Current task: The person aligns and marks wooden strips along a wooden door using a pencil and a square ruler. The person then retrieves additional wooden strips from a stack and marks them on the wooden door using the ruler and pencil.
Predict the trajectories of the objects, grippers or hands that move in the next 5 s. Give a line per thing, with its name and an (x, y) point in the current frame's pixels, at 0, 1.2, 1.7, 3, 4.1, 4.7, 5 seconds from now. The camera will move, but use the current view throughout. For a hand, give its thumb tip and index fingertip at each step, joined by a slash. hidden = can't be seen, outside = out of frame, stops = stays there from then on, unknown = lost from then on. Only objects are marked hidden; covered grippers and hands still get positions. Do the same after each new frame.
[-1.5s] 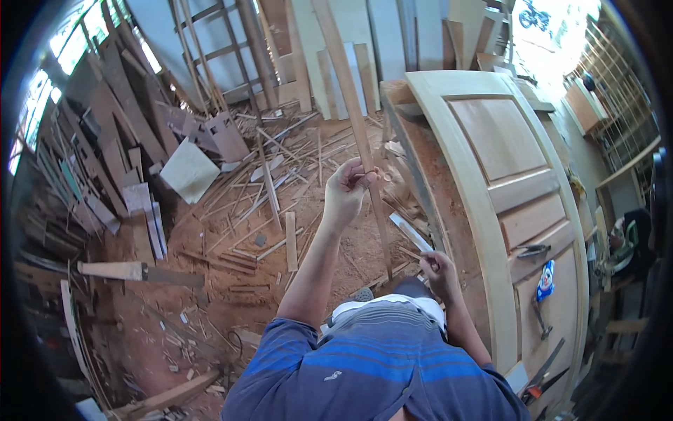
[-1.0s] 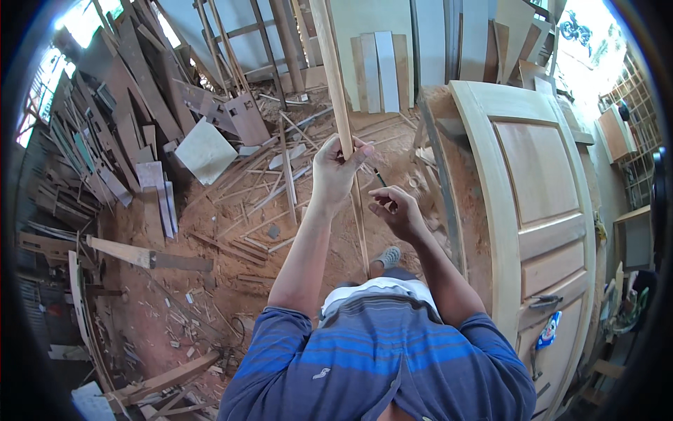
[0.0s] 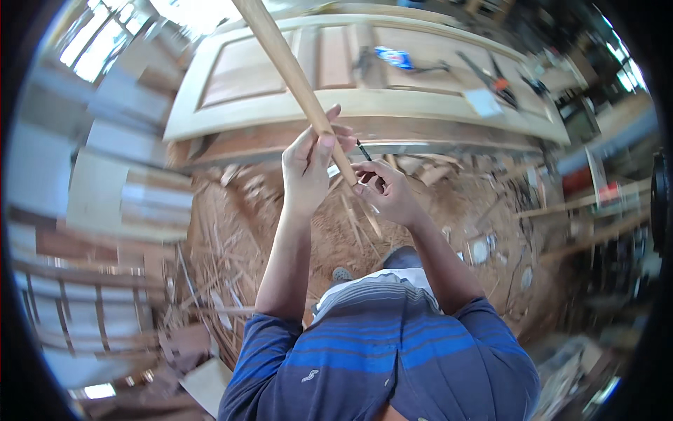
long thin wooden strip: (312, 111) (614, 205) (629, 196) (637, 168) (601, 170) (574, 189) (553, 203)
shorter thin wooden strip: (336, 153) (587, 319) (576, 331) (589, 244) (578, 240) stops
dark pencil: (364, 152) hidden hidden hidden (640, 188) hidden hidden
left hand: (327, 130)/(338, 115) (593, 217)/(591, 217) (626, 200)/(623, 196) (634, 183)/(627, 187) (568, 198)/(557, 199) (475, 186)/(471, 186) (449, 195)/(447, 195)
right hand: (356, 191)/(355, 170) (590, 286)/(591, 287) (587, 271)/(586, 275) (595, 237)/(593, 242) (637, 192)/(633, 185) (586, 185)/(580, 184) (565, 200)/(559, 203)

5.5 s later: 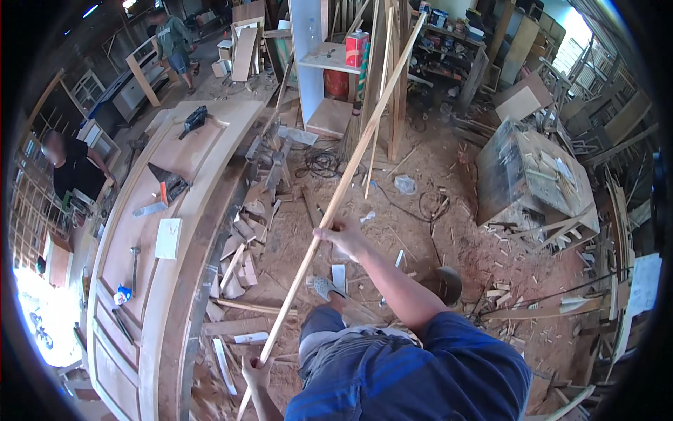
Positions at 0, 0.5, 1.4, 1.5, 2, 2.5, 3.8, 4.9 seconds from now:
long thin wooden strip: (324, 226) (270, 214) (239, 345) (266, 345) (299, 352) (291, 350) (185, 333) (158, 308)
dark pencil: hidden (318, 247) (332, 264) (334, 267) (342, 276) (308, 277) (196, 256) hidden
left hand: (269, 361)/(259, 366) (259, 343)/(263, 352) unknown
right hand: (315, 231)/(318, 233) (313, 267)/(316, 269) (345, 286)/(337, 293) (359, 270)/(346, 276) (349, 289)/(343, 293) (313, 292)/(312, 293) (196, 266)/(198, 264) (190, 266)/(194, 267)

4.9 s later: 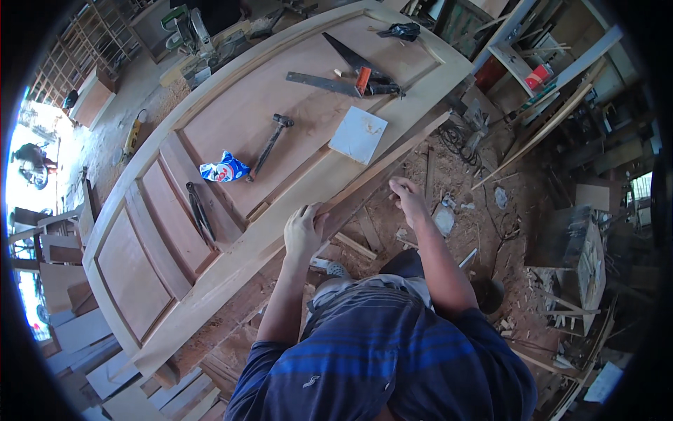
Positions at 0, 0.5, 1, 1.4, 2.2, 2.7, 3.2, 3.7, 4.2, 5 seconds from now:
long thin wooden strip: (313, 214) (295, 189) (301, 184) (306, 184) (295, 190) (329, 156) (334, 153) (318, 148) (321, 128) (320, 174)
dark pencil: hidden (400, 122) hidden hidden hidden (425, 86) (421, 85) (435, 104) (327, 92) (480, 137)
white square board: (357, 135) (357, 135) (357, 135) (357, 135) (336, 104) (338, 105) (338, 105) (338, 105) (330, 113) (407, 116)
left hand: (326, 215)/(320, 206) (301, 192)/(294, 185) (294, 193)/(291, 188) (302, 199)/(291, 186) (339, 171)/(333, 166) (331, 165)/(323, 160) (329, 162)/(324, 158) (318, 152)/(312, 144) (324, 134)/(317, 125) (344, 170)/(337, 161)
right hand: (389, 183)/(387, 183) (377, 146)/(392, 125) (418, 128)/(422, 116) (375, 109)/(369, 96) (351, 97)/(352, 79) (422, 105)/(417, 89) (418, 94)/(415, 89) (427, 103)/(424, 101) (342, 120)/(323, 90) (454, 151)/(475, 130)

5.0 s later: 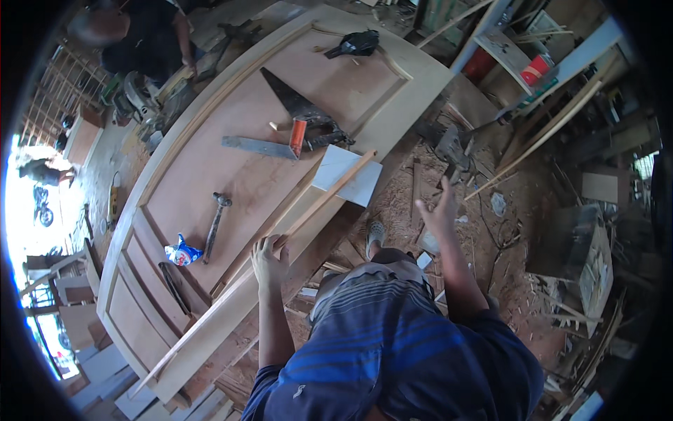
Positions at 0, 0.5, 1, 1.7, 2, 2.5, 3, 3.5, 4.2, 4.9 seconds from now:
long thin wooden strip: (263, 256) (296, 229) (301, 231) (295, 236) (303, 226) (293, 237) (287, 234) (296, 222) (289, 231) (279, 244)
shorter thin wooden strip: (542, 142) (542, 142) (565, 116) (563, 83) (504, 95) (373, 152) (378, 152) (386, 163) (414, 142) (383, 137)
dark pencil: (452, 182) (531, 200) (535, 170) (538, 131) hidden hidden hidden hidden hidden hidden
left hand: (288, 247)/(279, 239) (322, 206)/(323, 201) (310, 209)/(305, 212) (317, 211)/(308, 213) (343, 188)/(338, 186) (346, 194)/(339, 187) (354, 194)/(342, 180) (368, 183)/(342, 149) (339, 200)/(332, 190) (327, 206)/(319, 207)
right hand: (416, 204)/(443, 175) (530, 191)/(529, 188) (554, 132)/(561, 136) (531, 125)/(526, 125) (482, 153)/(478, 160) (415, 215)/(418, 221) (409, 221)/(412, 223) (406, 225)/(409, 229) (432, 217)/(430, 225) (429, 210)/(428, 220)

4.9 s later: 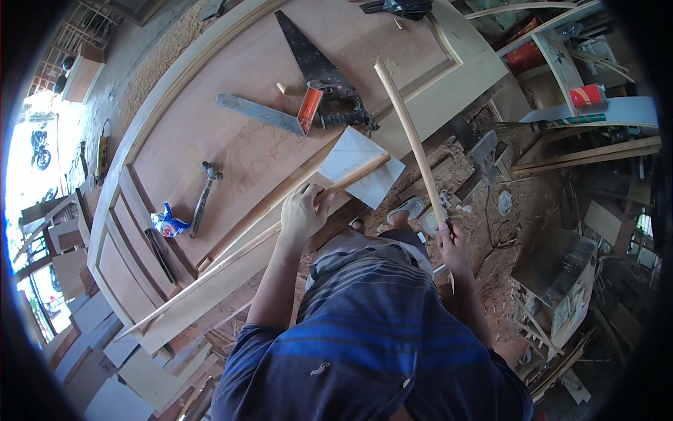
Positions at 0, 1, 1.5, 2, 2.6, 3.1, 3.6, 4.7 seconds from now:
long thin wooden strip: (271, 232) (276, 235) (288, 230) (277, 228) (204, 285) (211, 266) (242, 295) (262, 330)
shorter thin wooden strip: (429, 184) (391, 190) (389, 195) (388, 189) (416, 147) (367, 117) (344, 131) (374, 275)
left hand: (331, 196)/(322, 194) (331, 194)/(327, 192) (377, 178)/(364, 143) (379, 175)/(363, 132) (303, 195)/(287, 183) (208, 259)/(210, 267) (251, 269)/(255, 262) (274, 326)/(273, 309)
right hand: (442, 223)/(437, 232) (417, 232)/(419, 239) (411, 237)/(412, 237) (412, 234)/(413, 237) (435, 186)/(434, 195) (404, 148)/(408, 160) (389, 176)/(389, 179) (418, 285)/(419, 279)

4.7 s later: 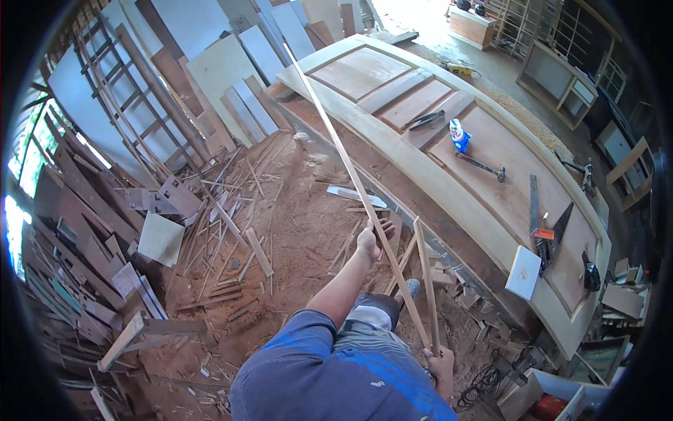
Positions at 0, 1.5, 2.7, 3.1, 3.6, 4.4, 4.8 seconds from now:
long thin wooden strip: (368, 205) (213, 124) (173, 97) (163, 103) (151, 105) stops
shorter thin wooden strip: (432, 310) (288, 146) (141, 82) (140, 91) (140, 105) stops
long pale wooden strip: hidden (124, 132) (124, 132) (124, 132) (124, 132) (121, 123) (119, 115)
left hand: (365, 219)/(383, 220) (171, 117)/(185, 115) (146, 99)/(150, 98) (148, 131)/(149, 131) (152, 142)/(152, 144) (123, 133)/(128, 134) (122, 122)/(125, 126)
right hand: (426, 352)/(430, 352) (277, 174)/(286, 178) (135, 89)/(139, 90) (135, 95)/(138, 97) (138, 111)/(141, 111) stops

